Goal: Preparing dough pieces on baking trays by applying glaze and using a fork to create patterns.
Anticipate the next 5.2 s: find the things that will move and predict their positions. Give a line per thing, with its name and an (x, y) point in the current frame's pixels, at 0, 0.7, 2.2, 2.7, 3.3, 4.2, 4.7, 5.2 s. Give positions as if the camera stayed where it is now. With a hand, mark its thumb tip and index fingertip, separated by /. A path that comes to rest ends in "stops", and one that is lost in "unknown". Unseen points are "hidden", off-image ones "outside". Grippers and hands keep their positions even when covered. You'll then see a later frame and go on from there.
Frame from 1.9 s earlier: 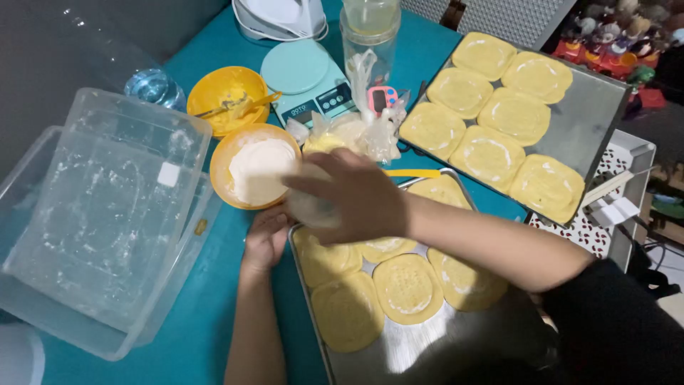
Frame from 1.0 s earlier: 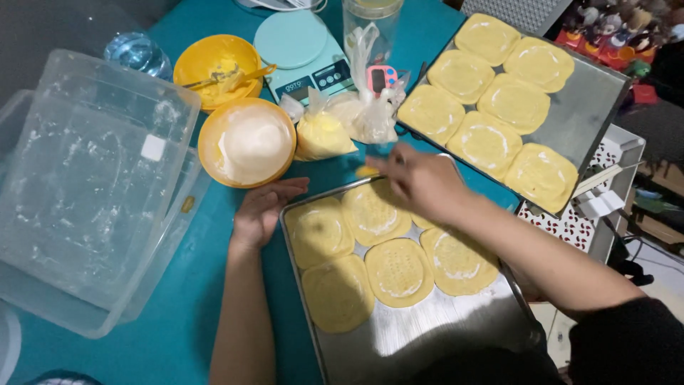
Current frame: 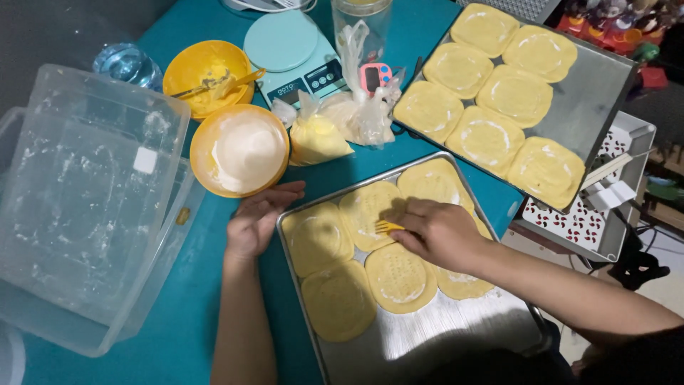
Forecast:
yellow plastic fork: (391, 227) (376, 201) (396, 194) (415, 212) (407, 180) stops
left hand: (262, 207)/(290, 195) (263, 209)/(292, 195) (265, 210)/(294, 193) (266, 210)/(296, 194) (267, 213)/(295, 197) (381, 300)/(381, 264) (384, 316)/(389, 275) (398, 344)/(400, 307)
right hand: (393, 236)/(387, 219) (377, 213)/(371, 197) (394, 207)/(391, 192) (416, 224)/(411, 209) (421, 271)/(404, 257) (432, 282)/(413, 260) (441, 291)/(427, 276) (460, 317)/(442, 310)

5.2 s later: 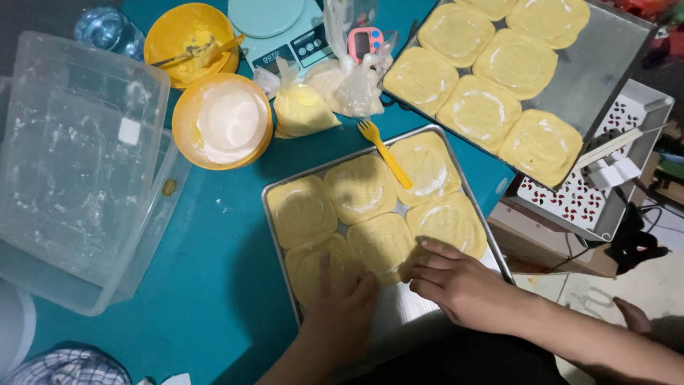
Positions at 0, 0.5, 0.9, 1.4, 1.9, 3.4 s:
left hand: (370, 317)/(374, 282) (369, 301)/(364, 255) (361, 295)/(358, 246) (351, 236)/(347, 228) (356, 225)/(355, 221) (381, 314)/(387, 286)
right hand: (431, 294)/(414, 286) (401, 270)/(391, 229) (392, 270)/(386, 229) (393, 223)/(390, 211) (384, 219)/(387, 215) (436, 282)/(415, 274)

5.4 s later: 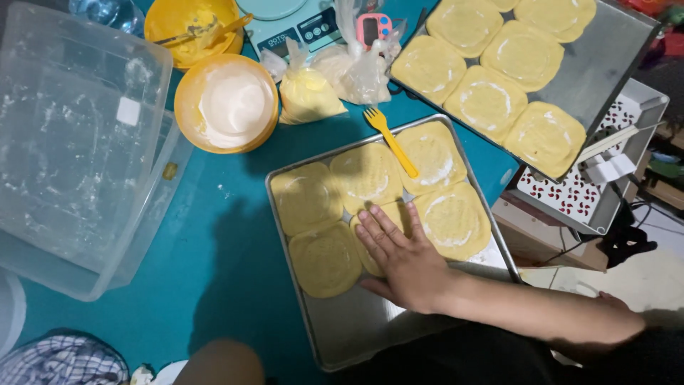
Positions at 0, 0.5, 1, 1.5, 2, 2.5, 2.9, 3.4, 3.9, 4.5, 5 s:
right hand: (362, 285)/(361, 224) (362, 298)/(364, 232) (382, 299)/(381, 236) (401, 292)/(400, 233) (405, 310)/(392, 253) (402, 287)/(399, 231) (388, 271)/(383, 217) (408, 298)/(395, 246) (392, 284)/(380, 233) (412, 285)/(400, 235) (422, 297)/(399, 254)

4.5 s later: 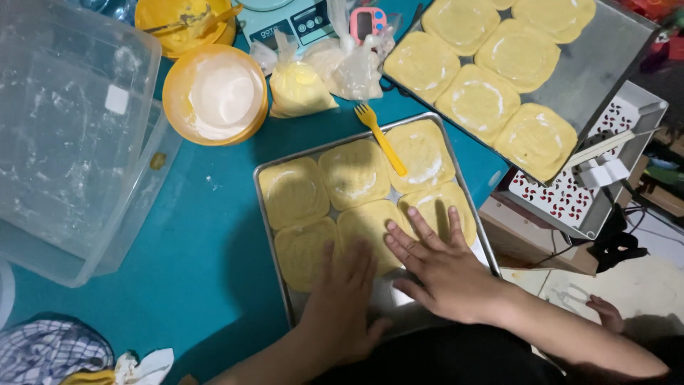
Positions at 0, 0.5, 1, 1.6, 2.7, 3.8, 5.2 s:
flat yellow dough piece: (372, 237) (374, 238) (374, 242) (380, 240) (374, 243) (370, 239) (356, 254)
left hand: (385, 326)/(370, 257) (386, 324)/(376, 259) (382, 325)/(364, 263) (383, 294)/(354, 223) (390, 295)/(358, 220) (290, 294)/(280, 253) (291, 276)/(276, 244)
right hand: (399, 287)/(389, 236) (408, 299)/(387, 256) (413, 303)/(392, 261) (452, 225)/(438, 178) (389, 272)/(379, 221) (353, 316)/(330, 264) (365, 201)/(360, 148)

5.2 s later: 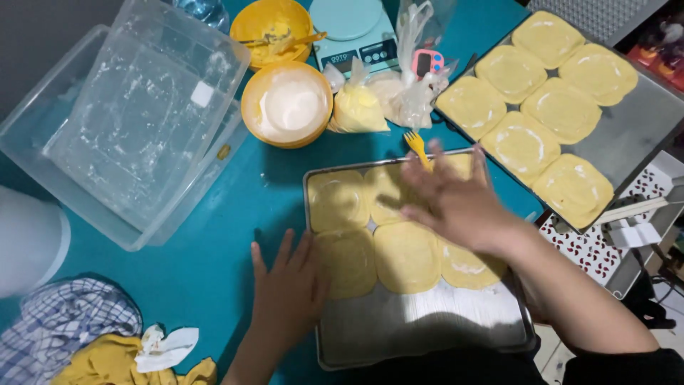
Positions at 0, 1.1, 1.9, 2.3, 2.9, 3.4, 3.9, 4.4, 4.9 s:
yellow plastic fork: (420, 150) (420, 150) (420, 150) (420, 150) (420, 150) (420, 150) (420, 150) (401, 136) (401, 251)
small clear plastic cup: (293, 103) (293, 102) (396, 225) (400, 256) (394, 265) (392, 261) (287, 103) stops
left hand: (325, 275)/(314, 243) (290, 219)/(283, 206) (285, 219)/(283, 209) (287, 220)/(286, 210) (285, 219)/(283, 211) (287, 219)/(284, 211) (283, 219)/(281, 210) (284, 216)/(283, 208) (287, 216)/(288, 208)
right hand: (407, 213)/(408, 164) (297, 144)/(292, 114) (408, 271)/(396, 257) (411, 302)/(401, 284) (379, 307)/(359, 254) (397, 297)/(355, 250) (341, 126)/(342, 79) (413, 146)/(420, 146) (399, 261)/(396, 243)

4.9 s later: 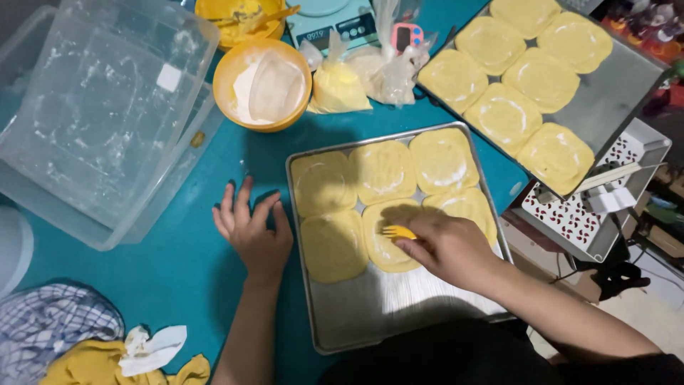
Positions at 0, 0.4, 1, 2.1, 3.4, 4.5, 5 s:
yellow plastic fork: (401, 232) (397, 244) (405, 242) (408, 237) (417, 248) (420, 246) (432, 241)
right hand: (398, 243)/(394, 225) (396, 255)/(394, 238) (406, 253)/(401, 236) (406, 244)/(404, 227) (415, 252)/(411, 236) (415, 250)/(414, 233) (427, 251)/(423, 231)

